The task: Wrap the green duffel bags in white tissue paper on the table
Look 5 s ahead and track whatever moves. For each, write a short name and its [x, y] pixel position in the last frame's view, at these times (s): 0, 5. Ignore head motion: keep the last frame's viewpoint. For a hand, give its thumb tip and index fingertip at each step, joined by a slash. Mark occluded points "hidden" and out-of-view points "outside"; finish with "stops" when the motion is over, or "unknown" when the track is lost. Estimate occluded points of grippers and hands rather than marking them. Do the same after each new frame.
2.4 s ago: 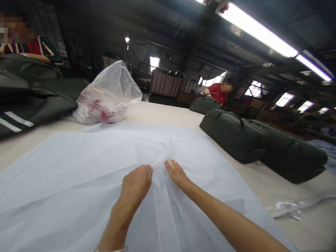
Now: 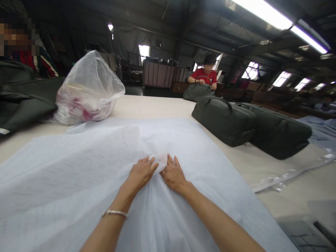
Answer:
white tissue paper sheet: [141, 185] [146, 199]
left hand: [155, 165]/[155, 159] [163, 175]/[160, 162]
right hand: [160, 169]/[158, 158] [260, 204]/[261, 208]

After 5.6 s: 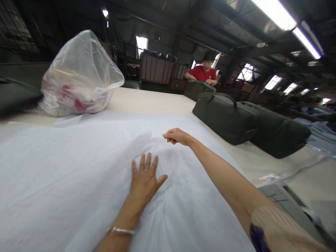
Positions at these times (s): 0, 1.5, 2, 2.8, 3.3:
white tissue paper sheet: [134, 188] [136, 206] [139, 210] outside hidden
left hand: [164, 174]/[156, 157] [165, 173]/[156, 157] [159, 150]/[154, 139] unknown
right hand: [163, 137]/[167, 139] [168, 145]/[168, 136] [169, 161]/[167, 150] unknown

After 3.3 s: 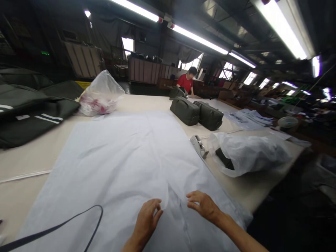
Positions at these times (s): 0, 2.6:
white tissue paper sheet: [134, 175] [146, 156]
left hand: [160, 211]/[161, 210] [153, 199]/[164, 183]

